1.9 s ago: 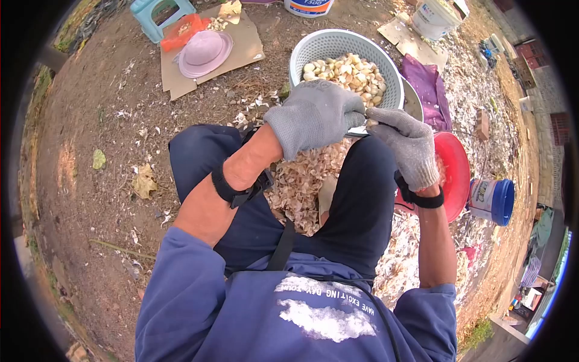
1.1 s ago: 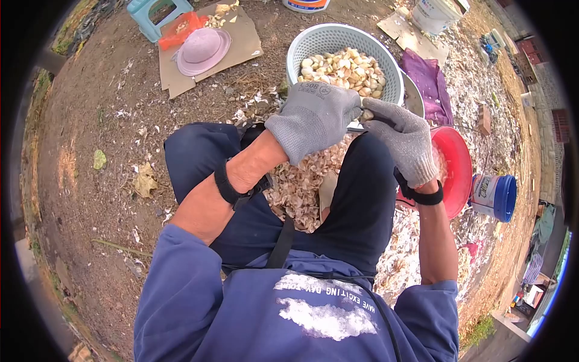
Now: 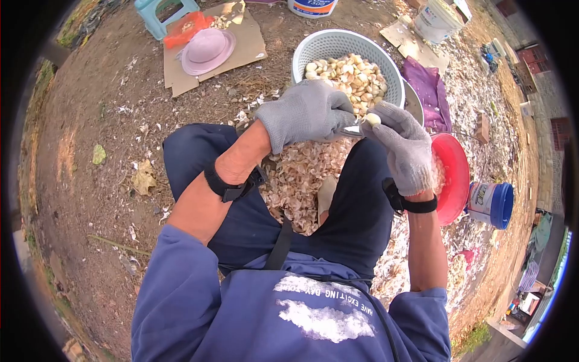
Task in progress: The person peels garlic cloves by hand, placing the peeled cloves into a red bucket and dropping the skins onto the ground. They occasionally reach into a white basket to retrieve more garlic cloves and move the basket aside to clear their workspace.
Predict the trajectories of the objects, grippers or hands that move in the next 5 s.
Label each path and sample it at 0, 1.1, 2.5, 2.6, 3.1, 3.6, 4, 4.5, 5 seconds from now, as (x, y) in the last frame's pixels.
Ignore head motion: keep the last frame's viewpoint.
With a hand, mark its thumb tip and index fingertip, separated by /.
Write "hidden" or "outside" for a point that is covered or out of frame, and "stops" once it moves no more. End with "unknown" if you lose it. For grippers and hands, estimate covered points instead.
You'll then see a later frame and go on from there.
small metal knife: (352, 129) (349, 131) hidden hidden hidden hidden (348, 131) (349, 131) (351, 155)
garlic clove: (373, 119) (366, 124) (368, 121) (368, 121) (367, 128) (362, 130) (362, 126) (370, 129) (403, 140)
left hand: (343, 120)/(342, 115) (355, 119)/(353, 111) (358, 128)/(354, 115) (356, 127)/(352, 115) (350, 128)/(351, 120) (348, 127)/(347, 121) (349, 122)/(349, 115) (349, 111)/(354, 101) (341, 147)/(343, 143)
right hand: (380, 126)/(379, 106) (376, 124)/(366, 114) (379, 124)/(373, 113) (377, 124)/(373, 114) (377, 131)/(369, 120) (372, 131)/(364, 120) (366, 130)/(360, 117) (375, 130)/(367, 117) (410, 143)/(401, 127)

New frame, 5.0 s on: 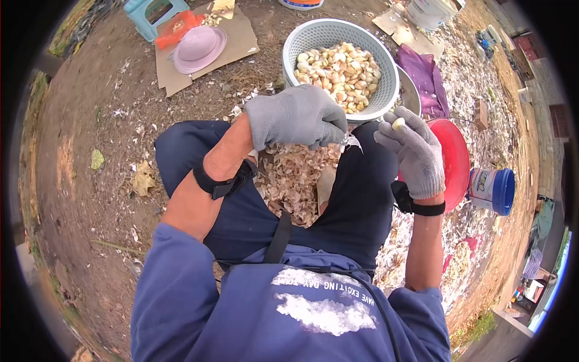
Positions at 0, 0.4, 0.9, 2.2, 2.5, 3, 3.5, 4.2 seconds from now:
small metal knife: (345, 141) (338, 149) (335, 143) (334, 87) (351, 80) (349, 71) (356, 71) (357, 70)
garlic clove: hidden hidden hidden (364, 88) (365, 87) (366, 86) (373, 83) (381, 85)
left hand: (334, 133)/(336, 130) (334, 147)/(350, 145) (331, 141)/(333, 134) (348, 93)/(338, 89) (368, 94)/(343, 95) (363, 82)/(355, 90) (369, 84)/(360, 89) (369, 81)/(359, 84)
right hand: (406, 127)/(395, 112) (441, 156)/(445, 145) (378, 89)/(372, 80) (368, 98)/(367, 80) (363, 105)/(363, 84) (366, 96)/(369, 80) (384, 88)/(377, 76) (393, 90)/(380, 76)

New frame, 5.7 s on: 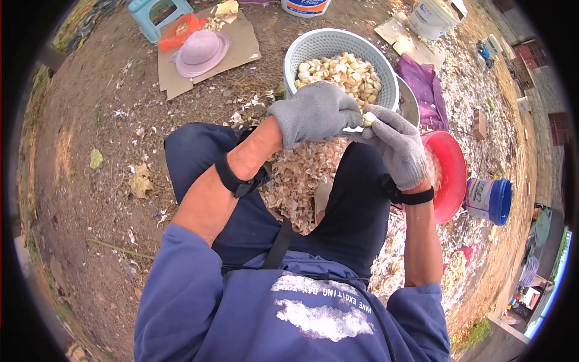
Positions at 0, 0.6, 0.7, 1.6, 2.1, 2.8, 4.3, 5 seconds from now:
garlic clove: (368, 119) (366, 120) (367, 120) (387, 116) (385, 130) (441, 157) hidden hidden
garlic clove: hidden hidden hidden hidden hidden hidden (364, 96) (368, 114)
left hand: (352, 119)/(355, 121) (357, 122)/(357, 120) (358, 123)/(358, 120) (350, 98)/(348, 106) (344, 145)/(339, 138) (327, 111)/(320, 102) (333, 105)/(327, 100) (347, 123)/(345, 109)
right hand: (380, 121)/(370, 110) (369, 125)/(361, 113) (371, 123)/(362, 112) (399, 120)/(386, 105) (392, 133)/(384, 117) (443, 160)/(444, 151) (368, 97)/(364, 95) (377, 113)/(369, 106)

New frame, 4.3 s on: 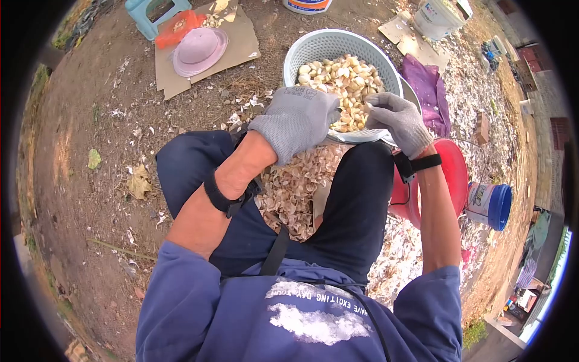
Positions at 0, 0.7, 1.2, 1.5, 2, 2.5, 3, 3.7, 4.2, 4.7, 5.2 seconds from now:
garlic clove: (367, 106) (371, 129) (363, 135) (365, 139) (364, 132) (359, 134) (373, 142) (369, 143) (371, 142) (367, 143) (366, 141)
left hand: (335, 117)/(328, 110) (349, 138)/(347, 122) (343, 144)/(344, 126) (350, 142)/(348, 133) (344, 136)/(346, 126) (342, 126)/(339, 117) (351, 151)/(348, 136) (359, 147)/(355, 140) (357, 145)/(355, 141) (354, 146)/(350, 137) (353, 143)/(350, 135)
right hand: (372, 108)/(368, 104) (381, 129)/(373, 120) (372, 133)/(367, 125) (373, 138)/(366, 128) (370, 133)/(364, 122) (363, 137)/(359, 125) (381, 146)/(374, 131) (380, 147)/(373, 130) (380, 149)/(376, 131) (379, 145)/(373, 132) (376, 143)/(371, 130)

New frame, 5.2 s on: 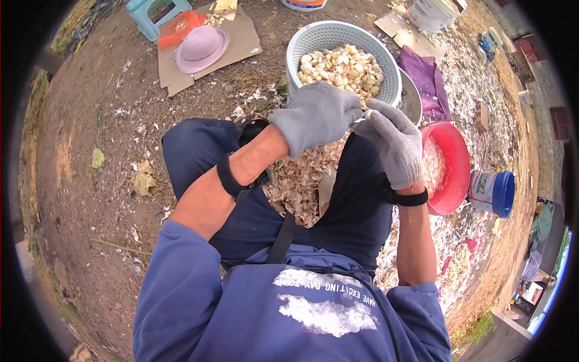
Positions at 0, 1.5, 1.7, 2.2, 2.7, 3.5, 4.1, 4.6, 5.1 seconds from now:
left hand: (356, 116)/(353, 110) (351, 119)/(350, 105) (351, 120)/(354, 110) (347, 122)/(349, 123) (356, 126)/(352, 120) (344, 138)/(343, 132) (337, 150)/(330, 143) (334, 134)/(330, 129) (354, 116)/(351, 110)
right hand: (378, 114)/(372, 104) (375, 121)/(367, 110) (376, 124)/(367, 112) (376, 126)/(366, 116) (367, 127)/(363, 112) (443, 147)/(441, 138) (388, 96)/(385, 87) (364, 90)/(358, 86) (378, 80)/(378, 73)

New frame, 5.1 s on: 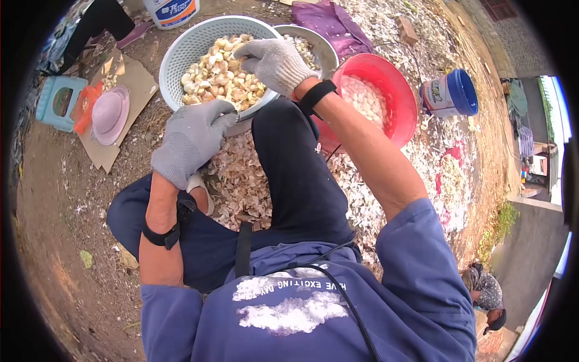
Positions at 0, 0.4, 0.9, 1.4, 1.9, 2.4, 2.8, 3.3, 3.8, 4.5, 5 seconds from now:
garlic clove: hidden hidden hidden hidden hidden hidden (308, 97) (249, 106) (250, 123) (255, 125) (249, 126)
left hand: (229, 119)/(227, 112) (258, 94)/(256, 90) (273, 89)/(270, 86) (280, 88)/(273, 85) (271, 83)/(264, 79) (264, 84)/(258, 80) (244, 106)/(239, 99) (233, 120)/(228, 108) (240, 132)/(232, 121) stops
right hand: (241, 64)/(240, 56) (310, 99)/(309, 83) (360, 117)/(360, 103) (382, 123)/(380, 112) (385, 134)/(386, 124) (381, 139)/(383, 128) (307, 108)/(306, 85) (253, 115)/(247, 92) (254, 126)/(246, 111) (262, 131)/(251, 114) (250, 133)/(248, 115)

